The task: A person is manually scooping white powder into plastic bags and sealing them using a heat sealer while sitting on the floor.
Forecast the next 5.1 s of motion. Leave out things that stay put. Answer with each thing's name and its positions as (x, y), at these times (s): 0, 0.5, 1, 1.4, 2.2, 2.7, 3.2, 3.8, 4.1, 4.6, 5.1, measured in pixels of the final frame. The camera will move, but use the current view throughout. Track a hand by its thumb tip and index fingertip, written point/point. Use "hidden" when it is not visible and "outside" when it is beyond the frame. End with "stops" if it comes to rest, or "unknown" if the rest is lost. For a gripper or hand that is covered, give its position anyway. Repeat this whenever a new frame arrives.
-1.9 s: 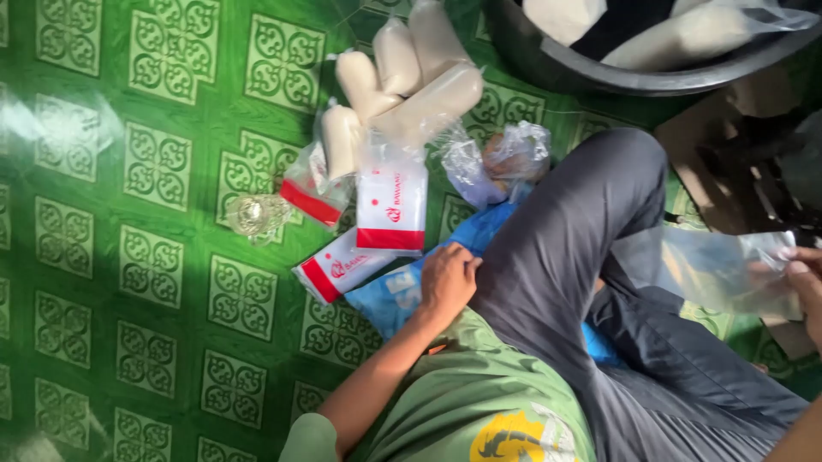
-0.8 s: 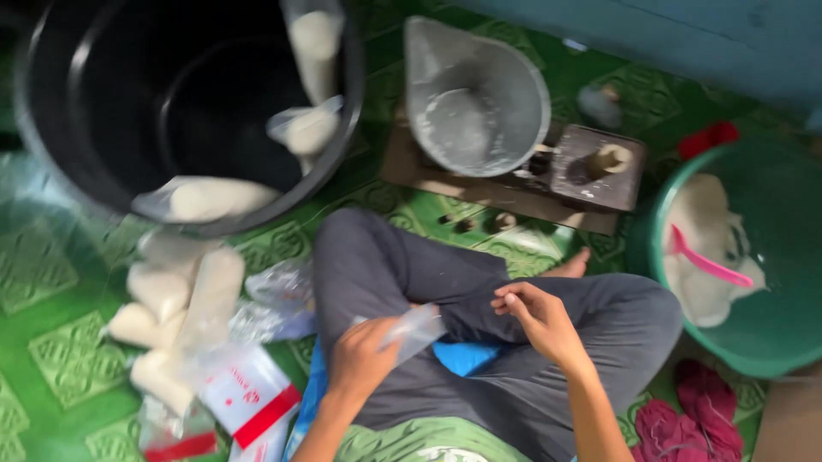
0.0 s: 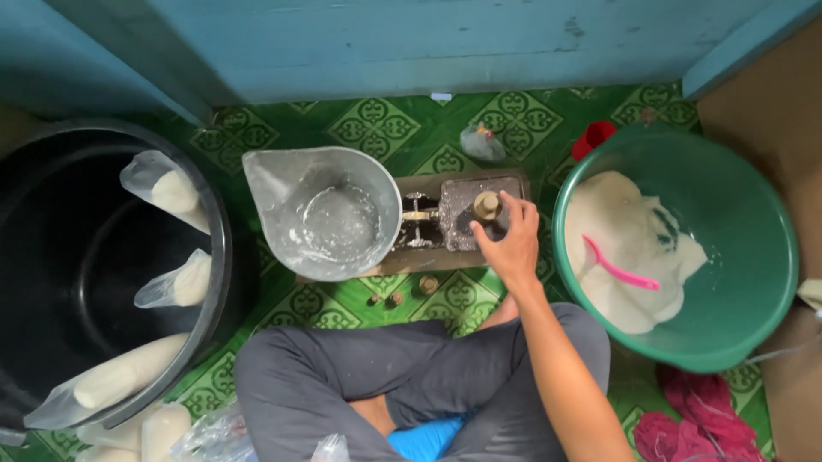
large brass weight: (487, 207) (487, 216) (469, 258) (441, 306) (449, 293) stops
right hand: (474, 227)/(501, 195) (471, 227)/(494, 194) (455, 271)/(465, 241) (435, 320)/(435, 294) (445, 284)/(445, 282) (466, 266)/(458, 261) (466, 265)/(458, 260) (463, 266)/(457, 262) (462, 265)/(455, 260) (468, 284)/(438, 279) (499, 215)/(520, 197)

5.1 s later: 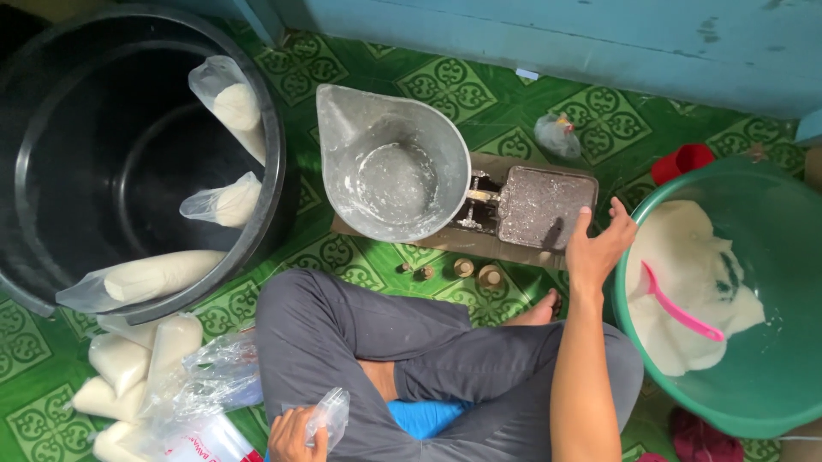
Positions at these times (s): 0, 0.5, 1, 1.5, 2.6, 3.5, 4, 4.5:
clear plastic bag: (329, 416) (327, 415) (330, 414) (333, 416) (201, 438) outside (204, 460) outside
left hand: (324, 425)/(316, 411) (322, 424)/(315, 409) (325, 424)/(318, 408) (324, 424)/(322, 408) outside outside outside outside
right hand: (585, 213)/(614, 201) (582, 214)/(606, 204) (585, 215)/(603, 206) (573, 219)/(600, 198) outside/(249, 449) (222, 441)/(226, 431) (265, 424)/(266, 410) (334, 441)/(319, 435)

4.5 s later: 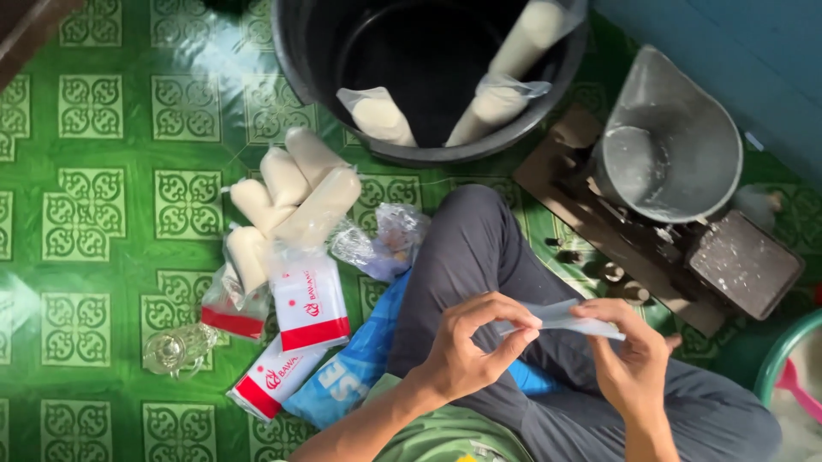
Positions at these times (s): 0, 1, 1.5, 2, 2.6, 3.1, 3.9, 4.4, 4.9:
clear plastic bag: (565, 321) (513, 363) (562, 344) (636, 324) (733, 362) (671, 333) (553, 317) (549, 314) (541, 315)
medium brass weight: (611, 272) (611, 272) (611, 272) (611, 272) (611, 272) (611, 272) (663, 275) (710, 278) (781, 265)
left hand: (532, 335)/(533, 325) (505, 399)/(511, 343) (523, 375)/(542, 353) (636, 344)/(635, 323) (752, 358)/(764, 338) (635, 337)/(647, 344) (512, 306)/(521, 308) (508, 303)/(516, 303) (500, 301)/(509, 303)
right hand: (585, 329)/(582, 316) (550, 356)/(543, 348) (585, 358)/(575, 336) (681, 322)/(704, 312) (751, 356)/(745, 350) (723, 373)/(719, 363) (645, 275)/(656, 265) (756, 279)/(771, 278) outside

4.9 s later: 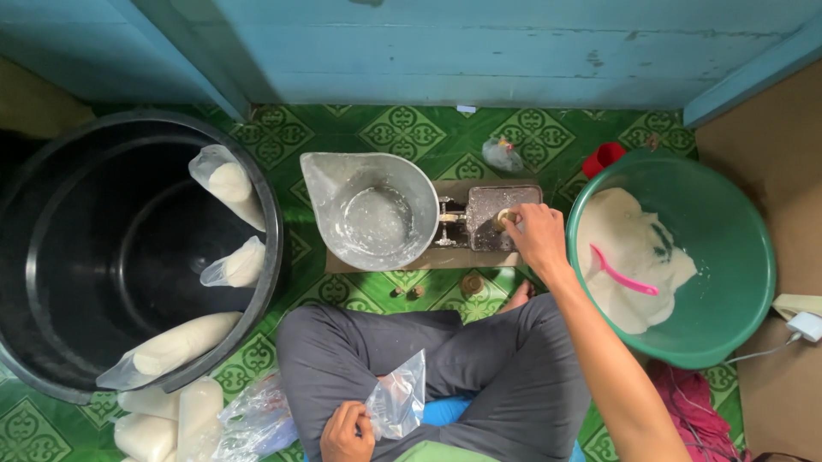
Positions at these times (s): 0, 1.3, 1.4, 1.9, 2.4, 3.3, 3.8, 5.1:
clear plastic bag: (397, 398) (396, 395) (396, 395) (397, 396) (396, 396) (408, 382) (490, 317) (564, 270)
pink plastic scoop: (620, 276) (620, 276) (620, 276) (620, 276) (620, 276) (620, 276) (620, 276) (605, 268)
left hand: (359, 420)/(364, 416) (358, 418)/(363, 414) (359, 418)/(364, 414) (360, 420)/(365, 412) (361, 419)/(365, 414) (392, 386)/(401, 365) (475, 325)/(483, 301) (584, 283)/(585, 257)
right hand: (507, 224)/(511, 215) (507, 219)/(512, 212) (507, 220)/(513, 212) (506, 220)/(512, 216) (505, 222)/(510, 214) (447, 372)/(445, 352) (505, 315)/(500, 292) (615, 308)/(616, 283)

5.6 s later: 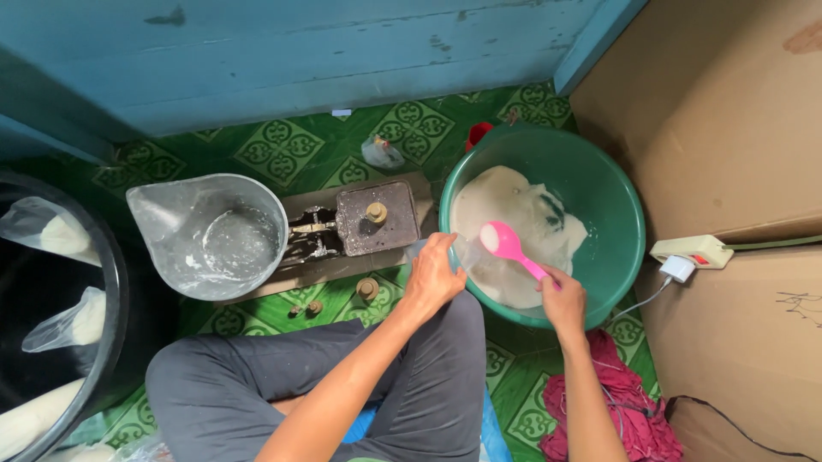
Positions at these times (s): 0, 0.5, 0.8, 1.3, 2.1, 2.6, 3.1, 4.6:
clear plastic bag: (437, 253) (431, 250) (432, 251) (431, 254) (451, 257) (454, 259) (461, 252) (449, 253)
pink plastic scoop: (515, 252) (533, 253) (516, 254) (491, 258) (536, 247) (495, 240) (520, 247) (503, 249)
left hand: (458, 270)/(454, 237) (467, 263)/(462, 228) (472, 267)/(468, 230) (473, 271)/(468, 230) (464, 268)/(459, 229) (459, 273)/(455, 233) (465, 266)/(461, 228) (479, 267)/(481, 232)
right hand: (542, 283)/(536, 270) (574, 271)/(575, 261) (549, 264)/(552, 255) (507, 262)/(516, 260) (562, 267)/(561, 259) (508, 271)/(508, 255) (545, 267)/(544, 259) (528, 254)/(539, 252)

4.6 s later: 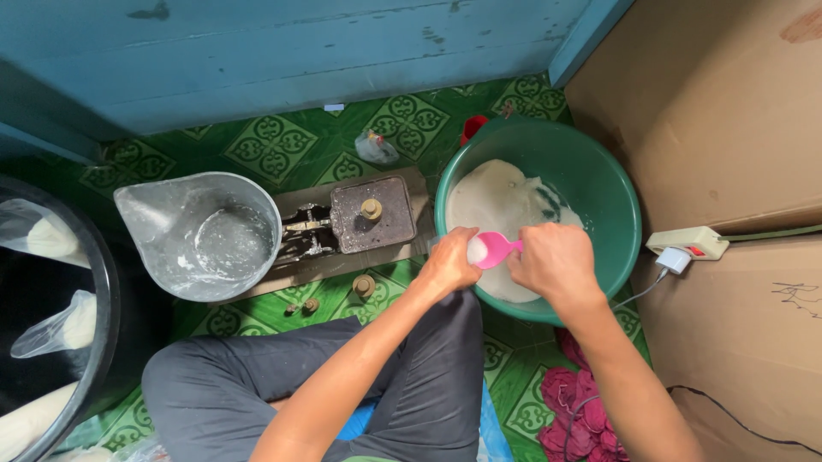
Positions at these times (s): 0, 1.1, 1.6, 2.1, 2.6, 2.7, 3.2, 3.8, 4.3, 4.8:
clear plastic bag: (443, 252) (443, 264) (402, 278) (294, 307) (130, 297) (115, 295) (175, 252) (225, 266) (211, 264) (227, 253)
pink plastic scoop: (497, 248) (530, 260) (481, 265) (453, 301) stops
left hand: (474, 266)/(475, 230) (443, 279)/(447, 237) (399, 305)/(402, 247) (275, 340)/(285, 277) (95, 302)/(126, 269) (80, 279)/(100, 255) (159, 265)/(169, 232) (199, 276)/(207, 243) (185, 282)/(196, 261) (219, 278)/(214, 249)
right hand: (523, 253)/(533, 251) (551, 275)/(549, 274) (481, 252)/(498, 240) (319, 282)/(318, 269) (140, 279)/(141, 266) (122, 275)/(128, 265) (183, 240)/(186, 232) (232, 250)/(234, 222) (227, 242)/(218, 231) (246, 237)/(241, 222)

